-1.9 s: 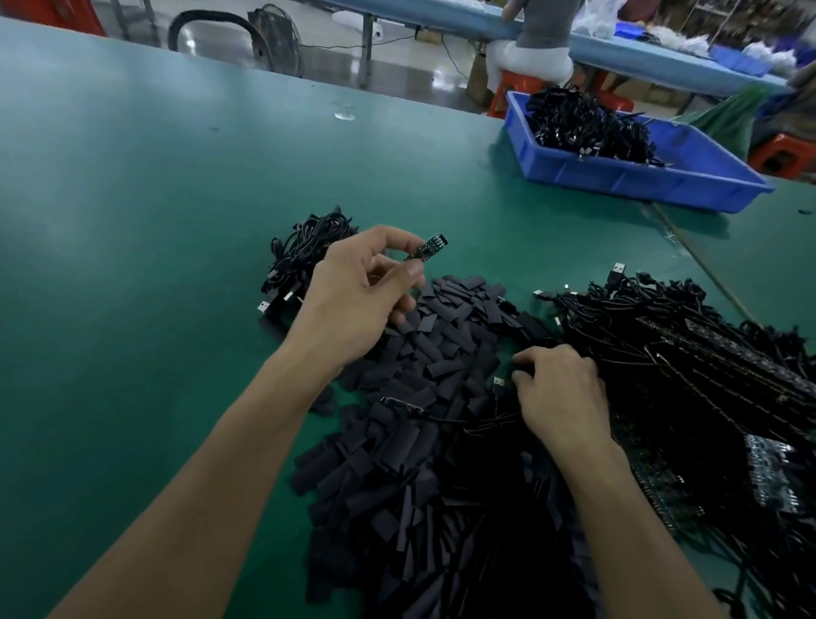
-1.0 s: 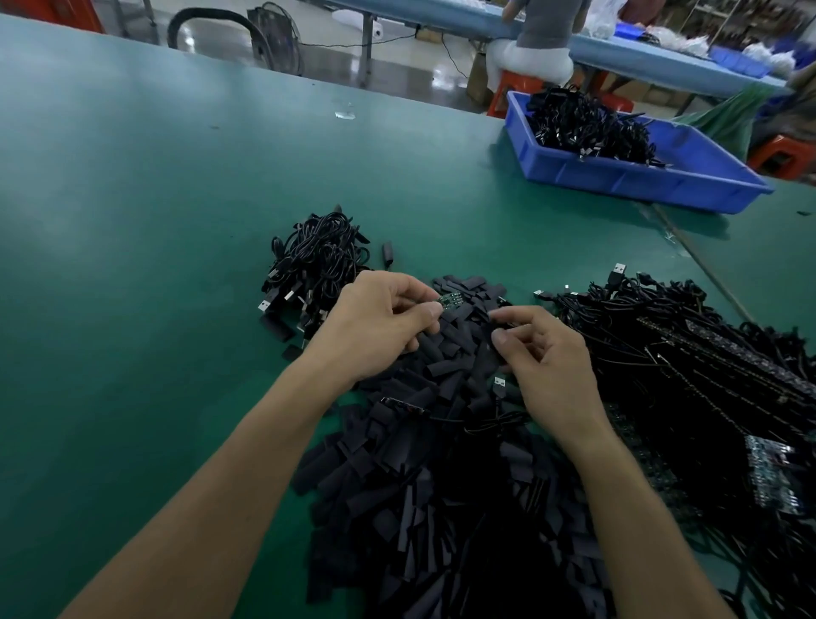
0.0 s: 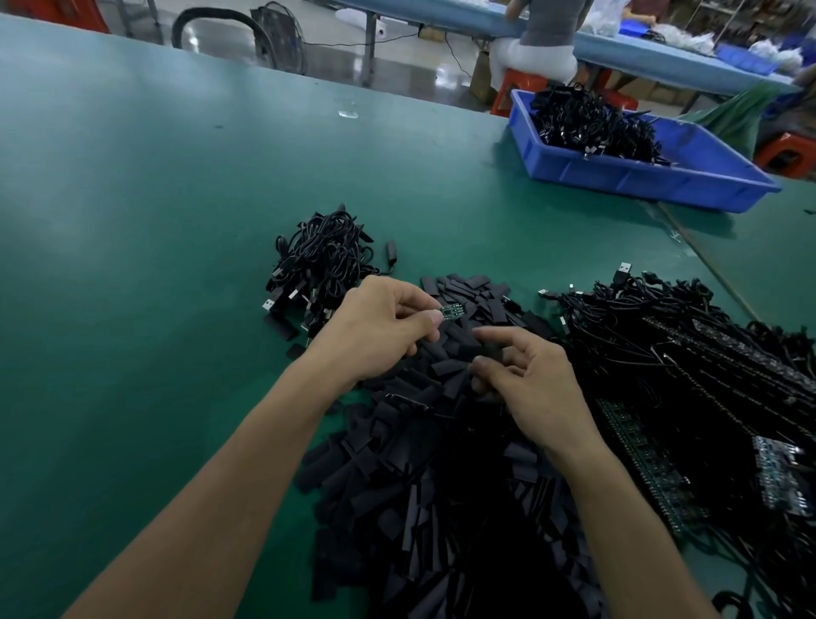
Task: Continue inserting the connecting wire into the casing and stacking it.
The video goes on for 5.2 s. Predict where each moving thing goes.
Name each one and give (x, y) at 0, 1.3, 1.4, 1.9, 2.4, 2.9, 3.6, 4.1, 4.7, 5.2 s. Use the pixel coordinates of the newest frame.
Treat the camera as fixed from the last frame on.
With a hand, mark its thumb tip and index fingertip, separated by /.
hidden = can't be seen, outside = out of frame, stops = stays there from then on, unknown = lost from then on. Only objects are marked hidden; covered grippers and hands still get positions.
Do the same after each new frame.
black USB cable with small circuit board: (450, 313) (459, 315) (460, 315) (454, 303) (443, 284) (444, 286) (448, 294) (458, 307) stops
flat black sleeve casing: hidden hidden hidden hidden hidden (481, 358) (477, 343) (510, 314) (505, 322) (506, 321)
flat black sleeve casing: (488, 351) (506, 328) (507, 330) (493, 369) hidden hidden hidden hidden hidden hidden
left hand: (436, 312)/(441, 315) (443, 314)/(450, 320) (444, 314)/(452, 320) (436, 302)/(442, 306) (419, 294)/(431, 269) (422, 295)/(434, 282) (427, 303)/(439, 294) (435, 314)/(444, 305) stops
right hand: (470, 360)/(467, 338) (491, 326)/(494, 309) (492, 323)/(494, 312) (468, 366)/(459, 361) (457, 389)/(465, 359) (470, 359)/(470, 358) (470, 356)/(463, 331) (488, 315)/(495, 299) (482, 325)/(489, 303) (481, 324)/(491, 303)

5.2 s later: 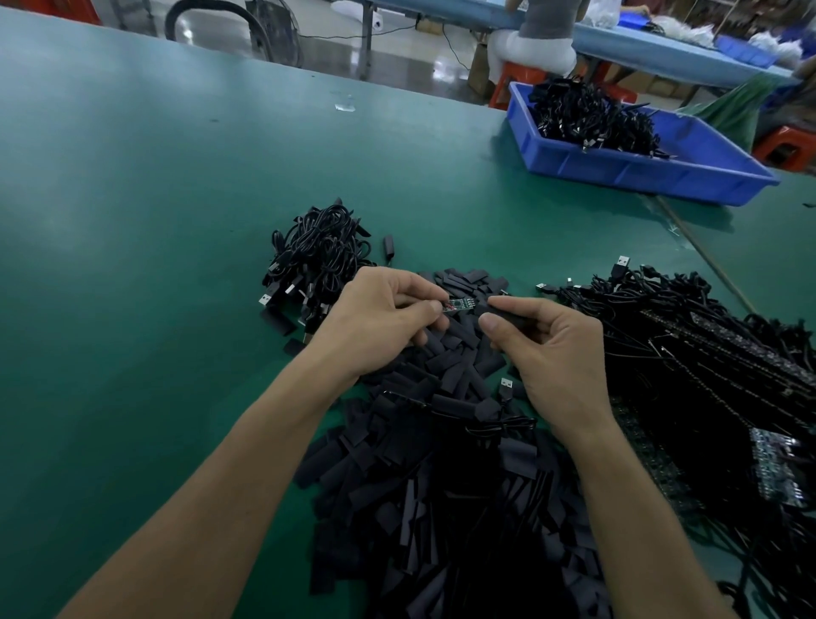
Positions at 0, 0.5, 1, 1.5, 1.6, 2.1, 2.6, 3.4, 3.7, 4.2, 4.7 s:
black USB cable with small circuit board: (459, 305) (459, 309) (454, 325) (459, 318) (458, 321) (461, 318) (461, 325) (465, 307) (464, 318) (351, 202) (321, 205)
black USB cable with small circuit board: (404, 396) (404, 396) (404, 396) (404, 396) (404, 396) (404, 396) (404, 396) (404, 396) (407, 397) (413, 400) (483, 326)
flat black sleeve casing: (504, 315) (502, 314) (486, 326) (493, 323) (488, 323) (498, 323) (488, 320) (489, 286) (529, 275) (370, 220) (362, 228)
left hand: (431, 305)/(443, 304) (437, 312)/(447, 310) (445, 325)/(445, 314) (456, 314)/(439, 334) (457, 316)/(440, 337) (451, 322)/(447, 338) (456, 325)/(451, 341) (474, 311)/(471, 330) (479, 347)/(457, 331) (340, 214)/(328, 183) (351, 233)/(326, 182)
right hand: (479, 318)/(489, 297) (478, 318)/(486, 294) (473, 335)/(469, 311) (474, 329)/(476, 305) (469, 331)/(472, 304) (476, 326)/(476, 309) (467, 324)/(481, 290) (476, 291)/(498, 261) (518, 274)/(541, 259) (413, 387)/(419, 374) (485, 307)/(482, 307)

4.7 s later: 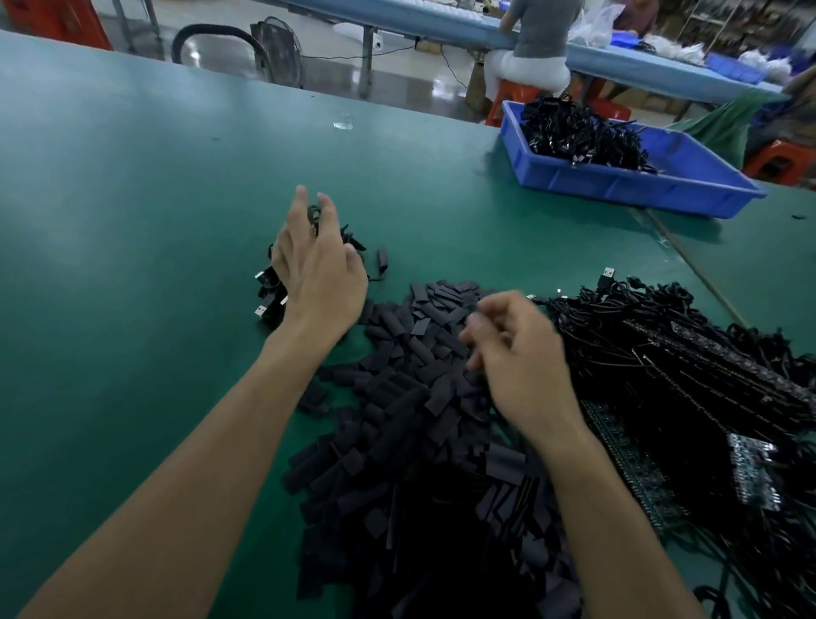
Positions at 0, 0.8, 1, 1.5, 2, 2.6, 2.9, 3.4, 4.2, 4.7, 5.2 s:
black USB cable with small circuit board: (469, 334) (444, 267) (435, 276) (430, 296) (446, 317) (452, 319) (447, 325) (445, 334) (446, 336) (445, 327) (456, 313)
flat black sleeve casing: hidden hidden (472, 390) (490, 337) (493, 326) (494, 326) (487, 331) (480, 340) (475, 342) (465, 310) (480, 296)
left hand: (344, 246)/(320, 198) (422, 262)/(427, 290) (416, 279)/(413, 299) (417, 301)/(420, 301) (431, 315)/(438, 312) (434, 316)/(442, 319) (428, 321)/(443, 321) (446, 327)/(424, 342) (443, 342)/(439, 336) (447, 337)/(432, 324) (461, 325)/(434, 311)
right hand: (471, 317)/(467, 317) (464, 381)/(463, 365) (462, 396)/(470, 386) (466, 336)/(464, 323) (473, 321)/(474, 308) (470, 326)/(474, 307) (463, 331)/(467, 311) (459, 337)/(458, 318) (453, 343)/(452, 318) (461, 316)/(483, 292) (465, 306)/(491, 282)

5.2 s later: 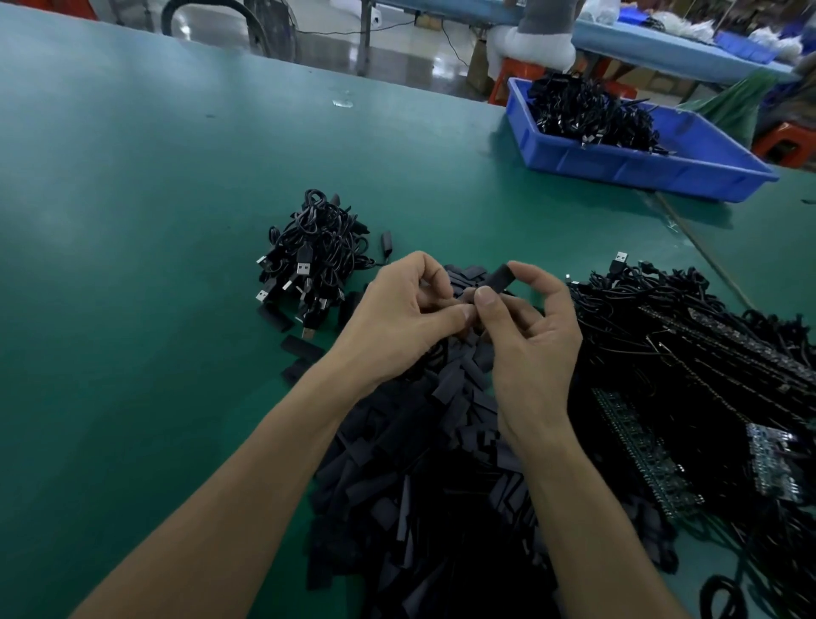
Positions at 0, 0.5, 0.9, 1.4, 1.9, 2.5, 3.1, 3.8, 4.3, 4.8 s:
black USB cable with small circuit board: (472, 299) (466, 264) (332, 180) (338, 205) (331, 206) (331, 206) (331, 206) hidden hidden hidden
flat black sleeve casing: (496, 281) (533, 241) (286, 131) (364, 228) stops
green circuit board strip with attached cables: hidden hidden hidden hidden hidden (631, 253) (559, 295) (549, 232) (511, 283) (512, 277)
left hand: (473, 311)/(444, 297) (456, 301)/(442, 306) (348, 214)/(312, 174) (357, 242)/(329, 196) (401, 293)/(398, 284) (501, 339)/(485, 331) (574, 373)/(527, 259) (517, 221)/(493, 238) (473, 280)/(481, 278) (489, 283)/(480, 292)
right hand: (478, 291)/(506, 266) (529, 253)/(557, 236) (487, 308)/(487, 298) (663, 307)/(655, 272) (641, 341)/(671, 306) (638, 202)/(631, 214) (605, 207)/(587, 255) (545, 215)/(552, 231) (492, 282)/(485, 266) (473, 283)/(473, 279)

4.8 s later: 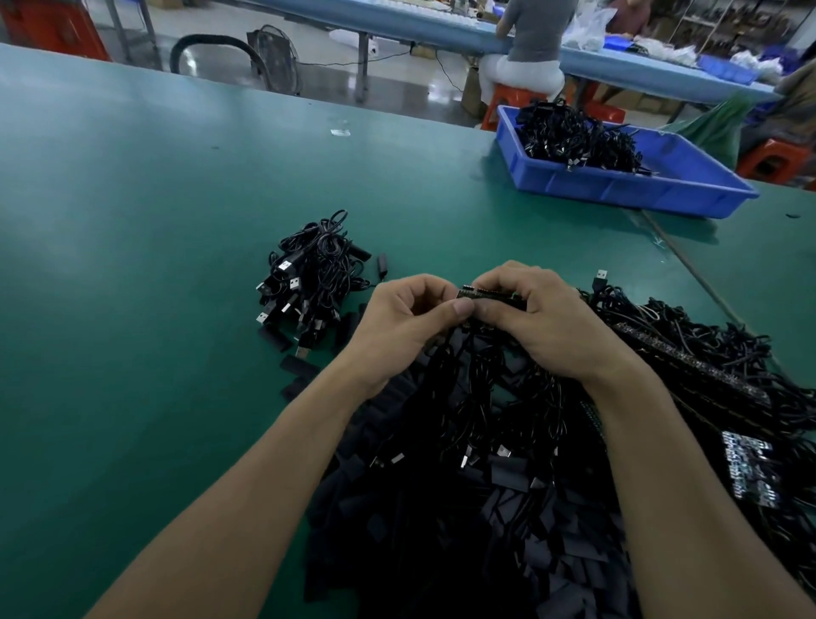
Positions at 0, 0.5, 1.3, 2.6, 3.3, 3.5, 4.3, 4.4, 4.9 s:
green circuit board strip with attached cables: (491, 297) (547, 294) (552, 337) stops
black USB cable with small circuit board: (456, 296) (402, 262) (405, 294) (422, 305) (417, 294) (410, 289) (431, 311) (432, 312) (434, 317)
left hand: (474, 302)/(466, 311) (406, 237)/(414, 253) (394, 296)/(393, 298) (417, 316)/(419, 300) (401, 303)/(414, 283) (395, 301)/(399, 290) (413, 315)/(421, 310) (415, 316)/(421, 311) (418, 319)/(425, 317)
right hand: (459, 303)/(458, 299) (514, 298)/(523, 306) (416, 352)/(426, 337) (450, 322)/(452, 305) (418, 354)/(431, 352) (442, 319)/(442, 332) (460, 315)/(459, 299) (459, 314)/(460, 300) (453, 320)/(457, 301)

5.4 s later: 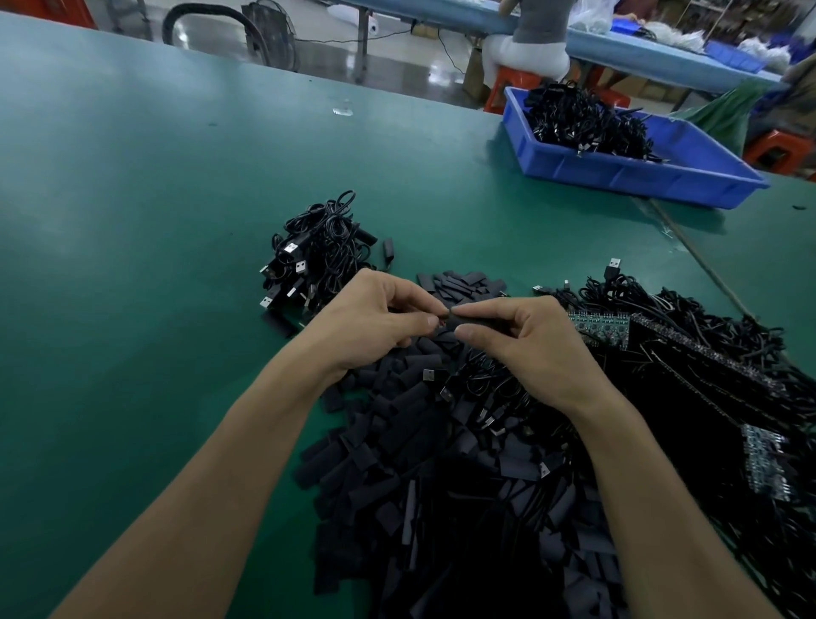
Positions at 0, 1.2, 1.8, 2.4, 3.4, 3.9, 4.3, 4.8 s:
left hand: (432, 320)/(441, 318) (439, 318)/(430, 325) (439, 325)/(437, 325) (448, 320)/(442, 315) (446, 319)/(441, 322) (448, 325)/(441, 326) (443, 313)/(437, 319) (451, 320)/(442, 324)
right hand: (455, 332)/(451, 308) (466, 323)/(463, 296) stops

